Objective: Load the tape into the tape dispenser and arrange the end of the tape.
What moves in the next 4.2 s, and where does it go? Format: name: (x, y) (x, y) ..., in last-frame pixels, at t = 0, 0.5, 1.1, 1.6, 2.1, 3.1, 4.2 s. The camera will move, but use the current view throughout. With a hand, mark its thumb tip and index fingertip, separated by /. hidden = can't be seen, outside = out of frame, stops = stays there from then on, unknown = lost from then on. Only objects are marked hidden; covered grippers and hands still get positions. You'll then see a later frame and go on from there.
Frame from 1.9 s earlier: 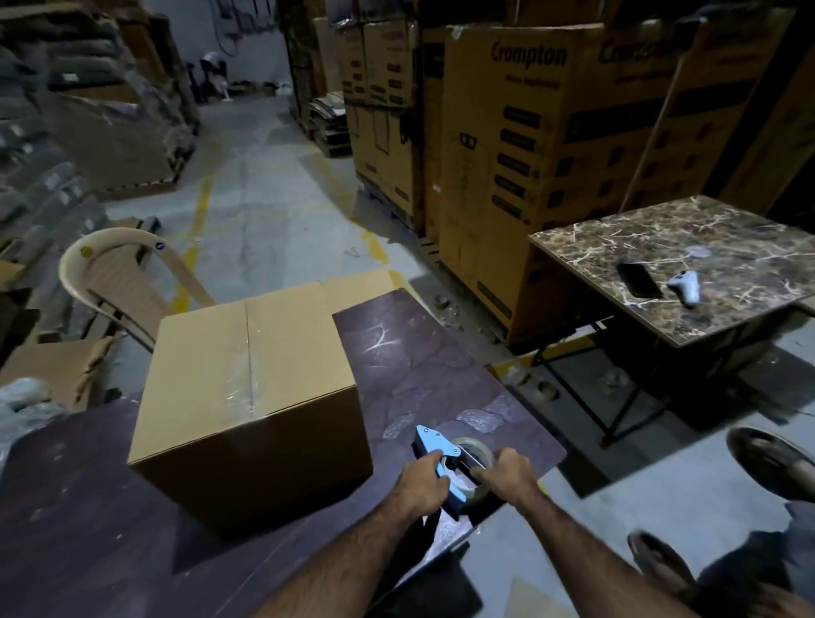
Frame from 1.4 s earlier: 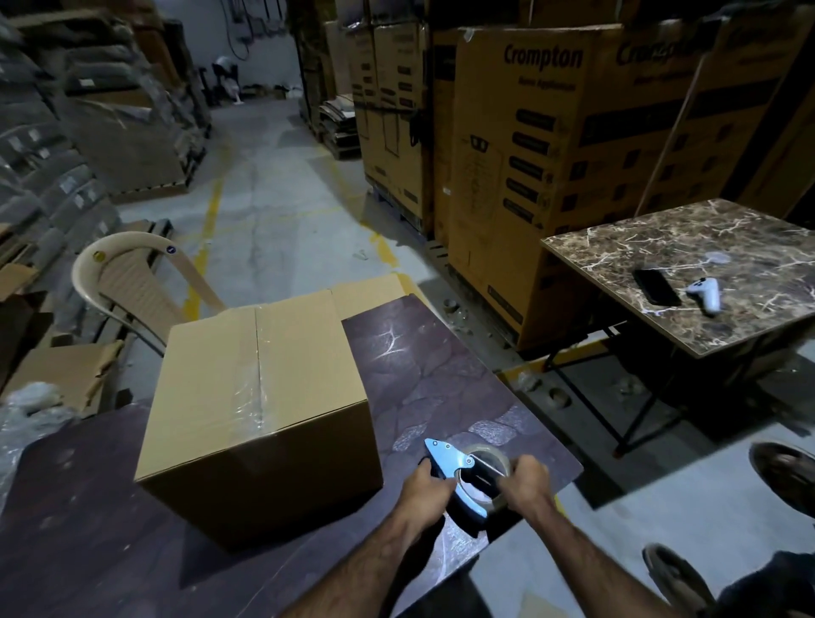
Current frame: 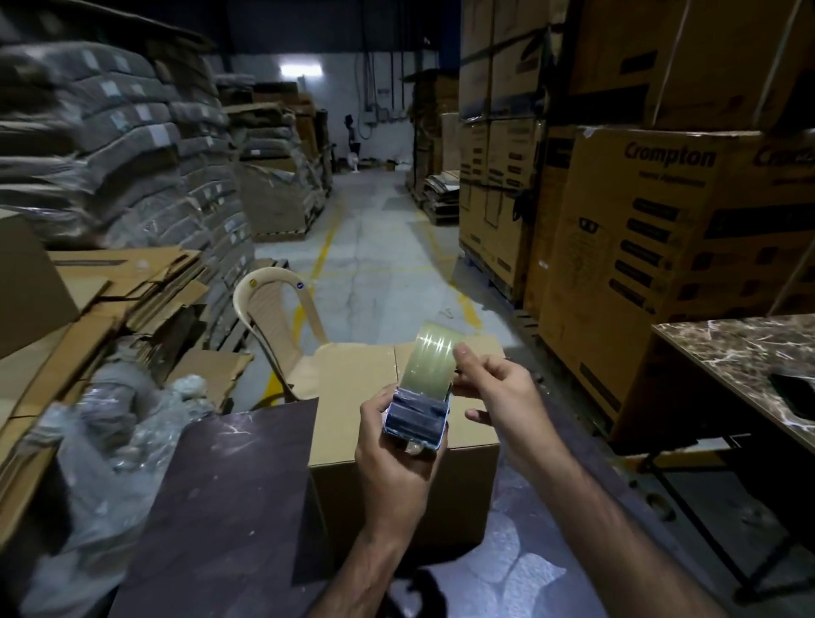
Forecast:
blue tape dispenser with clear tape roll: (425, 387) (413, 394) (396, 411) (393, 413) (398, 428) (398, 428) (401, 446)
taped brown cardboard box: (401, 452) (401, 452) (401, 452) (401, 452) (401, 452) (410, 473) (410, 476)
left hand: (445, 431)/(396, 392) (410, 455)/(398, 399) (367, 440)/(366, 410) (360, 443)/(343, 420) (359, 441)/(319, 409) (357, 466)/(329, 453) (388, 471)/(386, 468)
right hand: (457, 349)/(448, 370) (420, 365)/(422, 367) (398, 392)/(401, 381) (398, 399)/(407, 376) (434, 390)/(450, 376) (479, 432)/(490, 439) (407, 482)/(417, 462)

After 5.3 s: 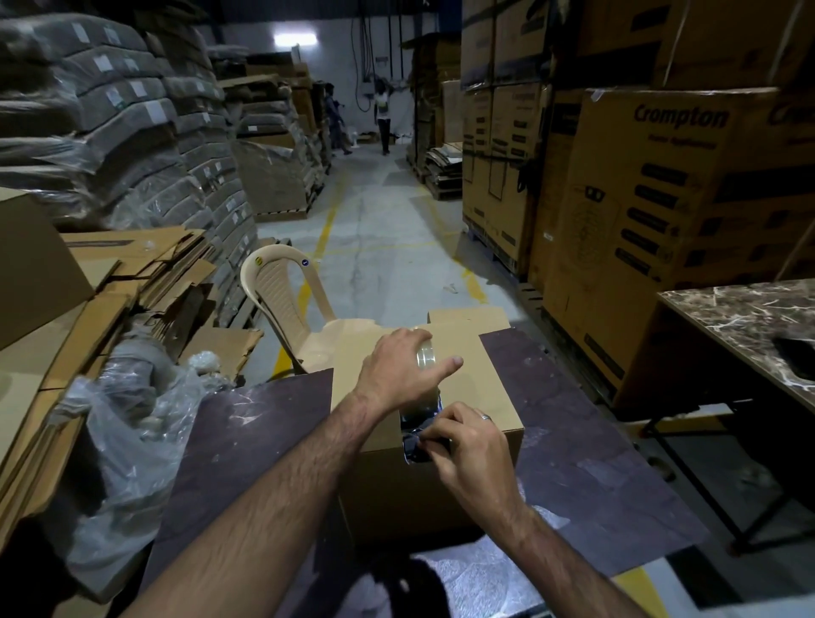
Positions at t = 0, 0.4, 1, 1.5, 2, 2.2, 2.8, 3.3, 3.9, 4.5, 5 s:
blue tape dispenser with clear tape roll: (420, 398) (416, 394) (416, 388) (416, 390) (416, 388) (417, 384) (414, 380) (417, 384) (418, 385) stops
left hand: (456, 355)/(428, 336) (435, 346)/(431, 341) (435, 341)/(428, 355) (444, 325)/(405, 334) (442, 352)/(425, 333) (443, 350)/(434, 335) (431, 330)/(427, 341) (462, 362)/(418, 327) (433, 336)/(422, 330) (448, 317)/(415, 329) (439, 351)/(421, 325)
right hand: (421, 446)/(424, 440) (425, 440)/(425, 440) (435, 433)/(431, 444) (424, 444)/(420, 431) (429, 433)/(427, 440) (429, 427)/(424, 433) (433, 426)/(426, 441) (416, 463)/(414, 459) (425, 457)/(428, 465) (434, 469)/(436, 486) (434, 476)/(430, 490)

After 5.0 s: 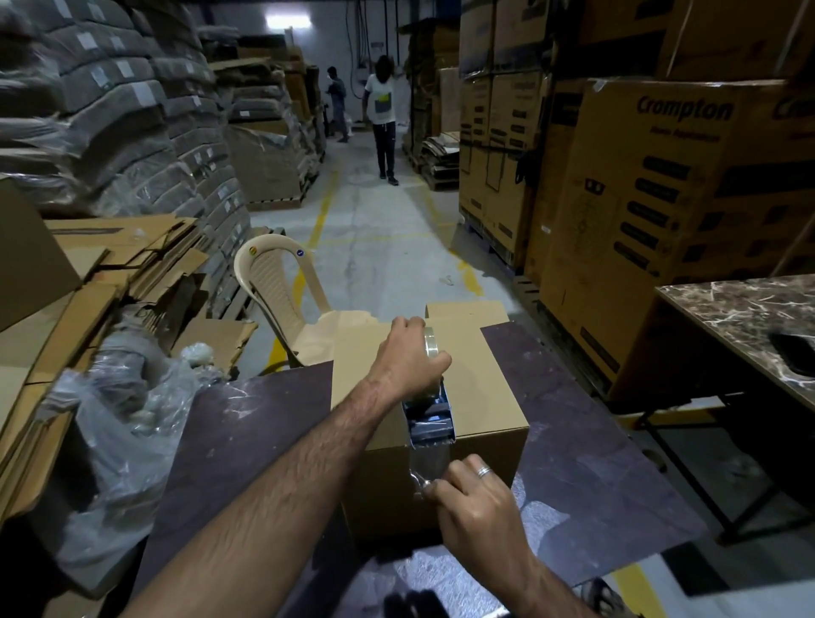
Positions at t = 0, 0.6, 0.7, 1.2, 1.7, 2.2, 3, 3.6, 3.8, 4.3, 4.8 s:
left hand: (444, 348)/(424, 321) (441, 338)/(430, 322) (441, 338)/(431, 322) (437, 337)/(429, 338) (440, 330)/(427, 348) (402, 336)/(404, 325) (418, 540)/(422, 493) (423, 508)/(423, 496) (421, 501)/(425, 493) (425, 506)/(427, 484) (423, 492)/(420, 481)
right hand: (440, 476)/(434, 491) (431, 484)/(435, 498) (430, 484)/(434, 499) (430, 502)/(429, 516) (434, 512)/(433, 522) (442, 517)/(432, 516) (450, 512)/(446, 500) (454, 517)/(448, 484) (452, 509)/(444, 478) (445, 494)/(443, 494) (441, 485)/(437, 488)

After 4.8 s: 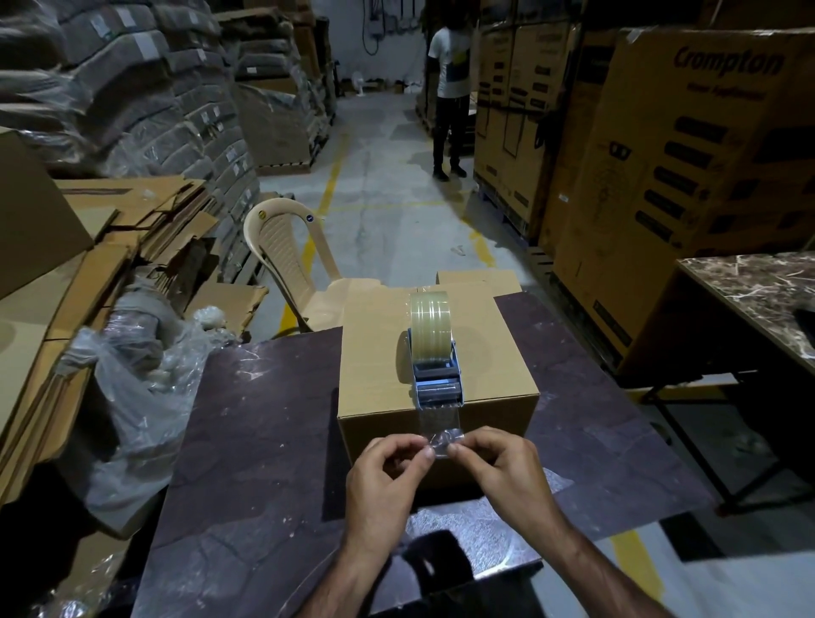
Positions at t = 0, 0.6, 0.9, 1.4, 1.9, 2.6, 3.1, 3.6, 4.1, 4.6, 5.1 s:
left hand: (431, 453)/(428, 443) (432, 446)/(431, 451) (434, 445)/(434, 452) (437, 456)/(439, 457) (435, 454)/(437, 454) (442, 448)/(436, 461) (437, 447)/(433, 461) (435, 444)/(416, 453) (435, 445)/(414, 445) (429, 445)/(405, 443) (430, 446)/(407, 449)
right hand: (448, 447)/(444, 450) (445, 444)/(443, 453) (448, 450)/(448, 450) (458, 462)/(458, 451) (456, 449)/(454, 452) (445, 451)/(449, 452) (445, 449)/(449, 458) (443, 448)/(453, 457) (445, 446)/(477, 420) (444, 444)/(469, 420) (451, 436)/(476, 420)

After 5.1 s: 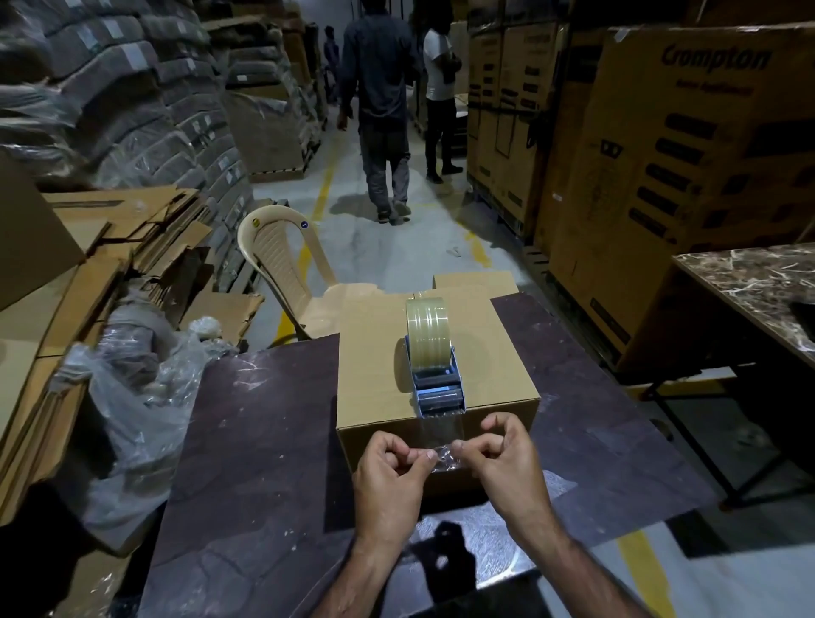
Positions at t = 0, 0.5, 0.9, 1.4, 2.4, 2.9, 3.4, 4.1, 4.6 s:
blue tape dispenser with clear tape roll: (432, 357) (433, 357) (433, 355) (432, 356) (448, 361) (571, 367) (627, 400) (589, 432) (584, 452)
left hand: (431, 455)/(408, 458) (431, 455)/(409, 459) (429, 452)/(413, 456) (433, 466)/(416, 453) (434, 347)/(439, 341) (581, 338)/(552, 344) (607, 369)/(615, 384) (567, 416)/(571, 430) (558, 440)/(561, 442)
right hand: (452, 444)/(476, 426) (454, 446)/(478, 429) (466, 442)/(477, 431) (475, 439)/(490, 426) (471, 354)/(459, 330) (582, 363)/(572, 340) (663, 391)/(654, 377) (626, 444)/(613, 433) (611, 453)/(600, 450)

